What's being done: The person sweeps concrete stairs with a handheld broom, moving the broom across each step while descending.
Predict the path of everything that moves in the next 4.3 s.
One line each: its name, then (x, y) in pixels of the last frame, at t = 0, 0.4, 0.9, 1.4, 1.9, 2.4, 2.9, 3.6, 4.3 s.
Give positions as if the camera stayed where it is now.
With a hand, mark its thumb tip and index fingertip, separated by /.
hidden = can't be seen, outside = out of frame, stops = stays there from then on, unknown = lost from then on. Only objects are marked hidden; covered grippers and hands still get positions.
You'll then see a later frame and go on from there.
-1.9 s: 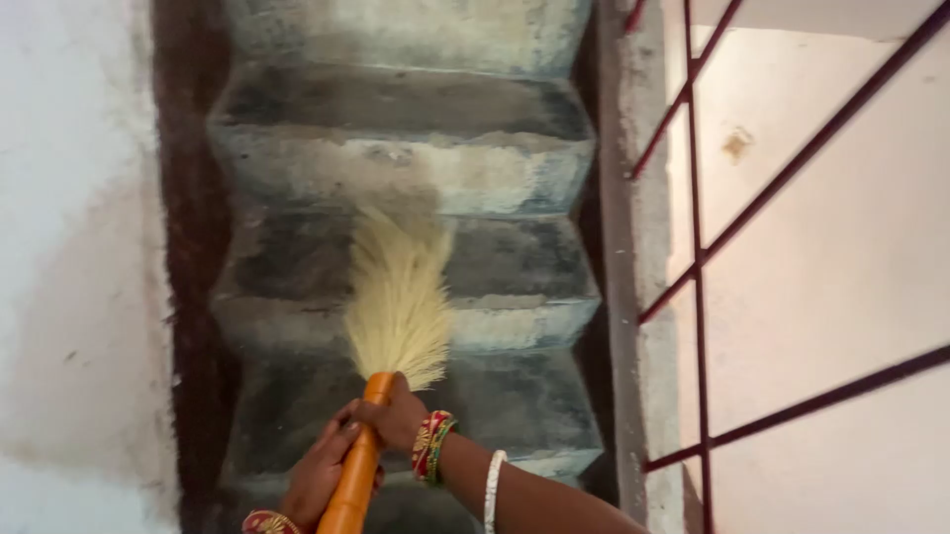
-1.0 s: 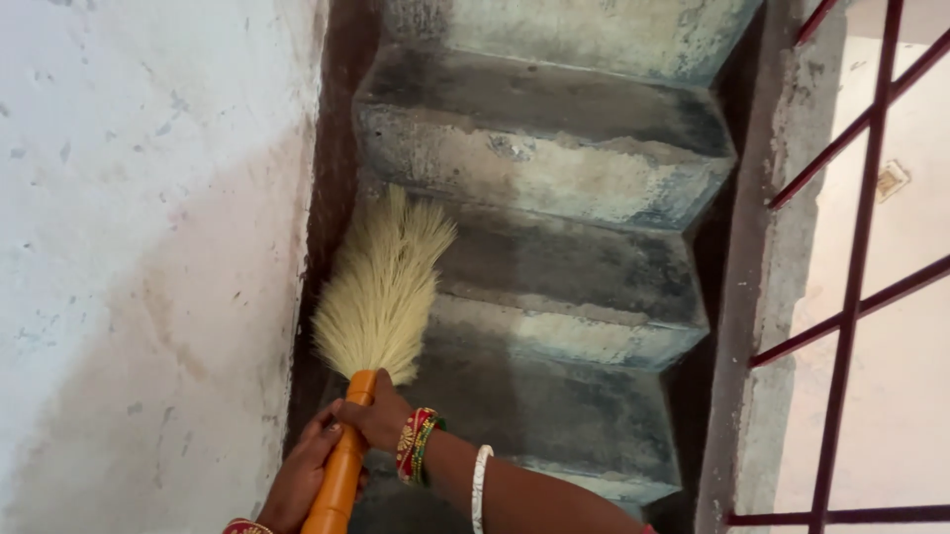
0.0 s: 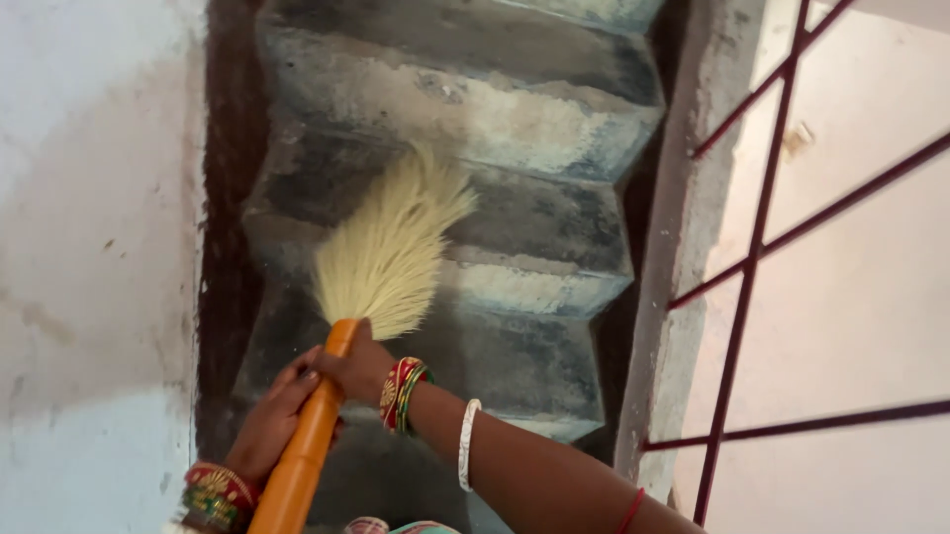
grass broom with orange handle: (347, 322) (325, 317) (257, 285) (290, 309) (245, 311) (358, 307) (235, 312) (370, 310) (410, 318)
left hand: (311, 367)/(322, 352) (278, 356)/(299, 344) (233, 372)/(207, 313) (251, 395)/(260, 372) (224, 405)/(218, 378) (324, 391)/(319, 356) (236, 403)/(212, 380) (359, 398)/(337, 368) (399, 403)/(373, 371)
right hand: (310, 352)/(366, 318) (305, 368)/(307, 326) (234, 369)/(215, 315) (254, 379)/(246, 362) (221, 387)/(208, 363) (327, 373)/(321, 344) (219, 393)/(203, 364) (350, 385)/(339, 353) (399, 395)/(383, 363)

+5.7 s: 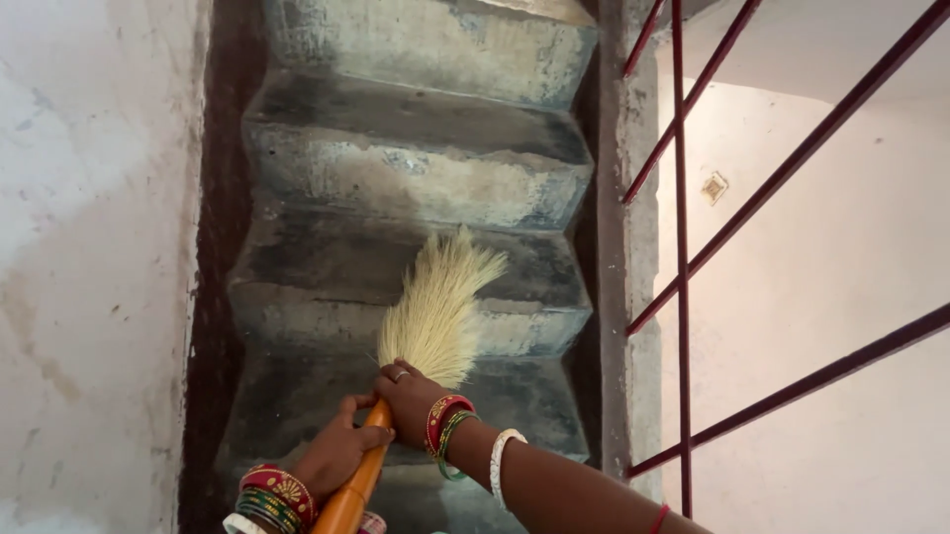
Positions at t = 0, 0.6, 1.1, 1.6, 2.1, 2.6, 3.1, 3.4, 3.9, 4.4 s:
grass broom with orange handle: (407, 357) (232, 382) (392, 352) (264, 362) (313, 355) (354, 349) (274, 359) (387, 347) (290, 347) (318, 342)
left hand: (388, 430)/(376, 405) (229, 458)/(204, 443) (380, 421)/(364, 401) (261, 438)/(240, 420) (304, 428)/(289, 404) (337, 424)/(322, 403) (273, 438)/(251, 422) (378, 417)/(359, 401) (278, 429)/(258, 409) (309, 415)/(289, 396)
right hand: (388, 426)/(376, 390) (226, 468)/(203, 430) (380, 422)/(366, 392) (268, 440)/(242, 409) (308, 427)/(288, 398) (341, 419)/(324, 396) (271, 431)/(250, 414) (377, 409)/(361, 388) (284, 417)/(262, 396) (313, 408)/(293, 384)

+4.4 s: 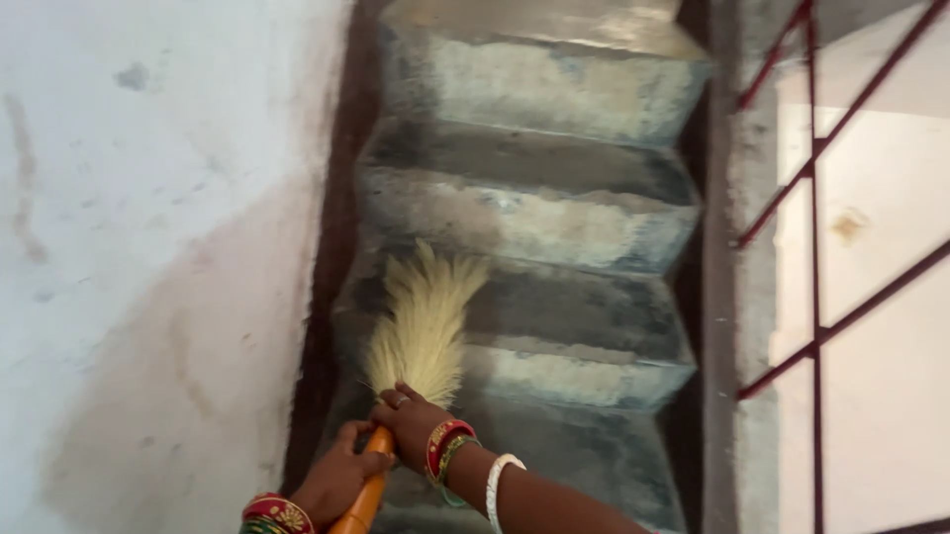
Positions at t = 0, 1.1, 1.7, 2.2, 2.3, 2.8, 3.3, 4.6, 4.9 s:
grass broom with orange handle: (401, 381) (402, 378) (460, 399) (456, 405) (499, 402) (522, 413) (452, 439) (351, 405) (341, 411)
left hand: (389, 455)/(372, 432) (395, 451)/(374, 427) (451, 468)/(427, 443) (455, 482)/(428, 455) (494, 476)/(468, 446) (515, 492)/(488, 458) (454, 524)/(420, 493) (328, 478)/(318, 451) (319, 484)/(308, 454)
right hand: (392, 448)/(376, 422) (397, 447)/(377, 422) (445, 464)/(427, 434) (452, 476)/(433, 443) (487, 465)/(474, 434) (506, 480)/(493, 446) (444, 516)/(424, 480) (329, 475)/(320, 440) (315, 472)/(310, 439)

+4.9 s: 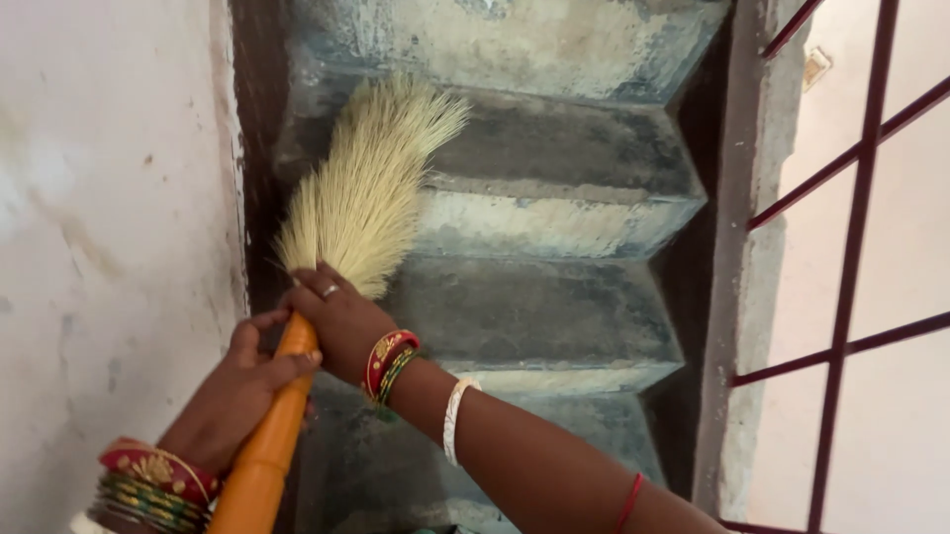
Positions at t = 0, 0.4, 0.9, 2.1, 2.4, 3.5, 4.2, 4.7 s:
grass broom with orange handle: (321, 264) (334, 318) (395, 325) (444, 348) (445, 333) (401, 331) (505, 302) (464, 277)
left hand: (315, 351)/(287, 322) (342, 359)/(326, 314) (404, 367)/(388, 323) (414, 389)/(427, 379) (404, 362)/(425, 372) (344, 388)/(366, 358) (461, 335)/(472, 315) (449, 304)/(447, 291)
right hand: (302, 341)/(287, 303) (336, 330)/(321, 292) (388, 344)/(384, 305) (426, 401)/(420, 352) (409, 370)/(445, 342) (363, 385)/(402, 343) (480, 337)/(491, 306) (447, 298)/(442, 291)

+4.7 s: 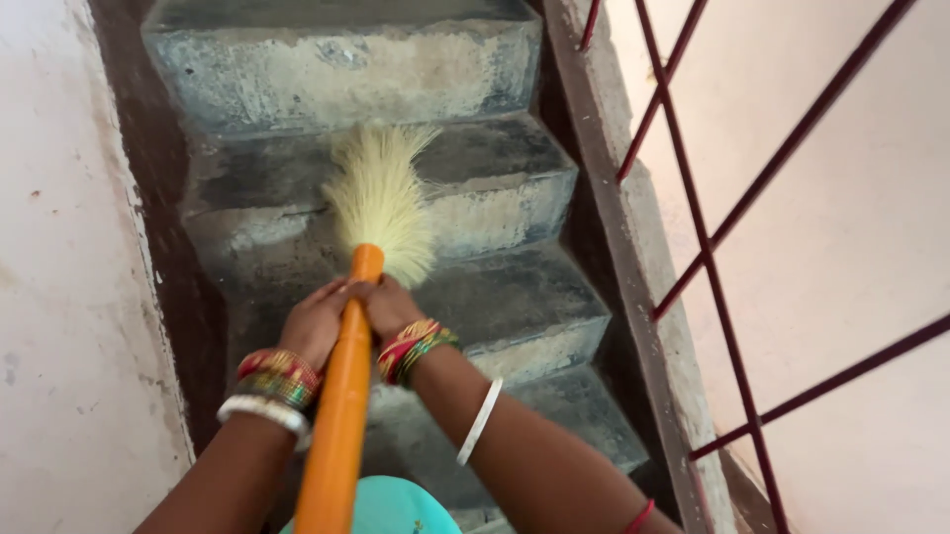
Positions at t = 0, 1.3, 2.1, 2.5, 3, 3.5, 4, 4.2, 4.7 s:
grass broom with orange handle: (367, 261) (336, 296) (333, 267) (318, 295) (318, 299) (366, 295) (276, 293) (335, 292) (270, 296)
left hand: (354, 283)/(357, 281) (316, 353)/(311, 321) (317, 350)/(284, 297) (317, 376)/(319, 342) (313, 386)/(312, 348) (363, 370)/(364, 335) (275, 382)/(278, 342) (337, 371)/(344, 334) (263, 389)/(264, 345)
right hand: (352, 279)/(353, 282) (318, 329)/(321, 325) (323, 306)/(321, 299) (314, 335)/(315, 329) (302, 340)/(310, 332) (351, 333)/(358, 319) (257, 343)/(269, 322) (326, 334)/(332, 321) (257, 346)/(273, 323)

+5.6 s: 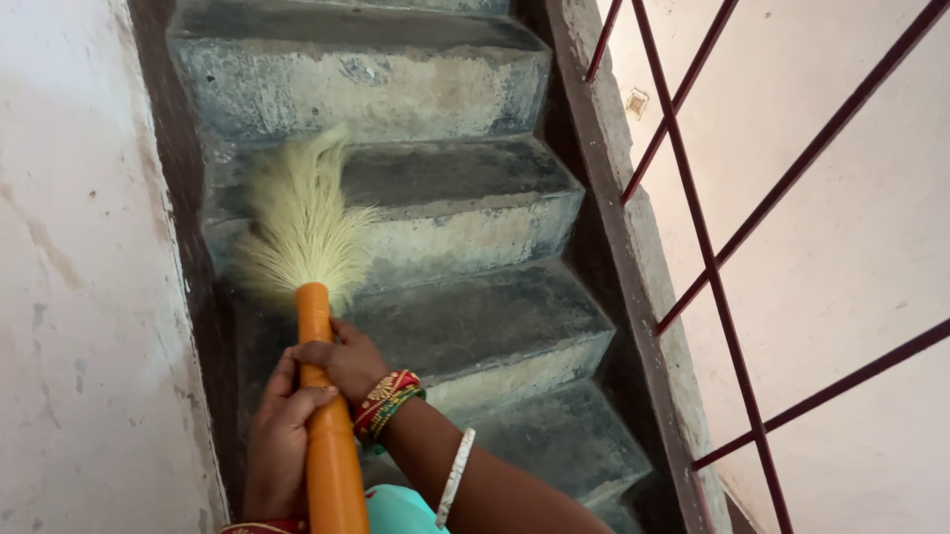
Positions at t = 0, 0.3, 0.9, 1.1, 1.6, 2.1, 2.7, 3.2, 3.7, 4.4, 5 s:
grass broom with orange handle: (313, 300) (384, 298) (342, 300) (400, 300) (332, 297) (416, 304) (408, 309) (383, 294) (393, 295) (362, 321) (353, 318)
left hand: (327, 386)/(313, 344) (397, 377)/(389, 339) (353, 379)/(350, 336) (408, 375)/(405, 335) (336, 376)/(336, 333) (426, 372)/(425, 330) (414, 379)/(414, 339) (376, 374)/(371, 334) (385, 379)/(398, 370) (341, 401)/(353, 418) (345, 406)/(343, 394)
right hand: (304, 346)/(307, 330) (380, 337)/(377, 324) (334, 340)/(336, 326) (393, 335)/(399, 316) (319, 337)/(332, 320) (410, 334)/(404, 325) (400, 343)/(400, 326) (377, 340)/(383, 312) (349, 370)/(328, 355) (339, 397)/(314, 379) (339, 405)/(317, 372)

